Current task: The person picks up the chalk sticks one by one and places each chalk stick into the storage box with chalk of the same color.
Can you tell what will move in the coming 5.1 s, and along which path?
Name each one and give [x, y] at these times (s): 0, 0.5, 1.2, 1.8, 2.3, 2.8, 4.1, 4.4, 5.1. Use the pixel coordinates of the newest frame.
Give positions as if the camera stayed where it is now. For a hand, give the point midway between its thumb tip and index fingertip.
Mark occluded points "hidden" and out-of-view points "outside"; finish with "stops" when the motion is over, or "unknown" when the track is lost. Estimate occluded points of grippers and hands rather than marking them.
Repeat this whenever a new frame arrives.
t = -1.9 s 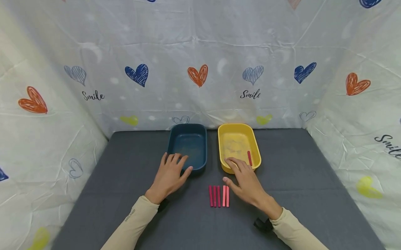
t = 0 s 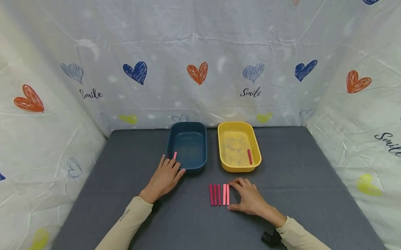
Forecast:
light pink chalk stick: [228, 194] [229, 193] [229, 176] [218, 160] [204, 148] [192, 144] [182, 147] [181, 149] [181, 155]
right hand: [215, 192] [216, 190] [217, 175] [206, 160] [192, 149] [181, 143] [171, 146] [170, 148] [169, 151]

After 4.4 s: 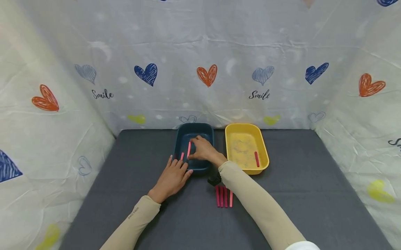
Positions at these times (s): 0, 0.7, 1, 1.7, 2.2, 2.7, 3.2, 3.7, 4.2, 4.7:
right hand: [177, 148] [176, 152] [177, 148] [181, 149] [189, 153] [200, 160] [210, 168] [215, 180] [218, 187] [218, 192]

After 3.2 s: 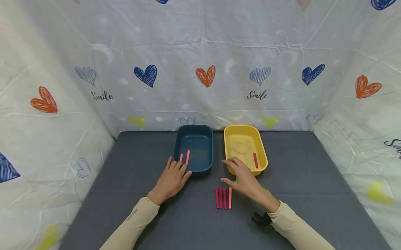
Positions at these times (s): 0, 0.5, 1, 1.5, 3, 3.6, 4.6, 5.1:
light pink chalk stick: [230, 198] [230, 198] [230, 198] [231, 197] [231, 196] [231, 189] [224, 164] [215, 155]
right hand: [209, 169] [215, 180] [217, 188] [218, 193] [218, 193] [219, 187] [211, 163] [204, 154]

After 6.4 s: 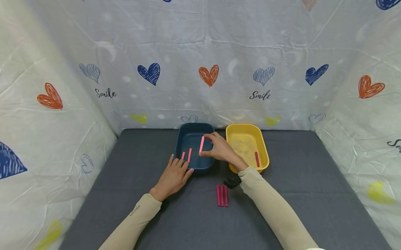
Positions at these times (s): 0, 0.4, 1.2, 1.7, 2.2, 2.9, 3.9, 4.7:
light pink chalk stick: [202, 145] [197, 146] [192, 150] [192, 153] stops
right hand: [190, 144] [185, 145] [181, 149] [181, 151] [180, 151] [185, 139] [216, 148] [234, 159]

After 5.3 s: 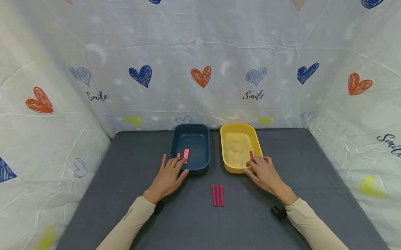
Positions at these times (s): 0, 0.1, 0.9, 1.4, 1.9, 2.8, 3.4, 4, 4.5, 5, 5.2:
dark red chalk stick: [214, 195] [214, 195] [214, 195] [214, 195] [214, 195] [215, 196] [213, 193] [218, 182] [221, 167] [224, 158] [228, 155]
left hand: [177, 164] [177, 163] [194, 174] [203, 184] [204, 191] [203, 193] [202, 191] [207, 180] [210, 166] [213, 157] [216, 154]

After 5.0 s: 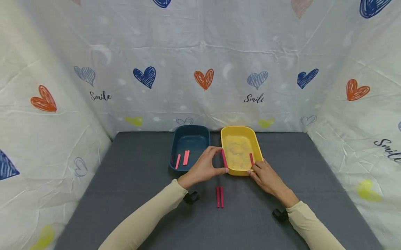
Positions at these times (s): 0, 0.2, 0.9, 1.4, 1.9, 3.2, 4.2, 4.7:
dark red chalk stick: [224, 160] [229, 157] [238, 149] [240, 148] [242, 148] [245, 156] [249, 159] [249, 159]
left hand: [213, 158] [216, 155] [226, 149] [228, 147] [230, 148] [234, 154] [232, 145] [229, 148]

